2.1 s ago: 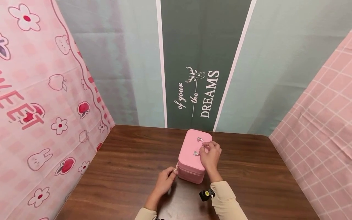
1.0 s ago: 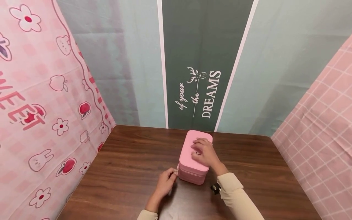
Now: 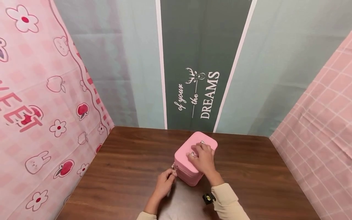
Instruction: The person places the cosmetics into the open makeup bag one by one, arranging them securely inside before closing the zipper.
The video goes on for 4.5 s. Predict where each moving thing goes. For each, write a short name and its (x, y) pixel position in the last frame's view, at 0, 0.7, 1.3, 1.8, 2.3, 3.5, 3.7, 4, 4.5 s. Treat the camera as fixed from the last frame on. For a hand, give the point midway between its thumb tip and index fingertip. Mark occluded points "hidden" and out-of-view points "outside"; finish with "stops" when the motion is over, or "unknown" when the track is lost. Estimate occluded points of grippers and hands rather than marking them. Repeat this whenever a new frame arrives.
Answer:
right hand: (194, 151) (195, 152) (199, 150) (198, 151) (197, 151) (202, 153) stops

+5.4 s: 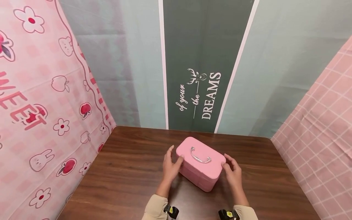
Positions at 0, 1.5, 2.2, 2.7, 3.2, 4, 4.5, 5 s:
left hand: (182, 153) (185, 146) (186, 158) (189, 171) (188, 170) (177, 158) (177, 160) (181, 168)
right hand: (228, 160) (214, 175) (213, 165) (210, 148) (211, 149) (219, 160) (222, 160) (222, 152)

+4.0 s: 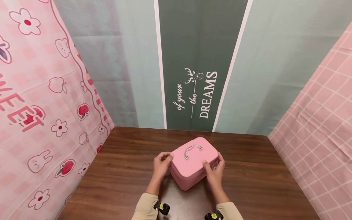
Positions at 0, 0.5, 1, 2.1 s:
left hand: (176, 157) (175, 159) (179, 167) (175, 155)
right hand: (216, 158) (220, 158) (219, 151) (220, 162)

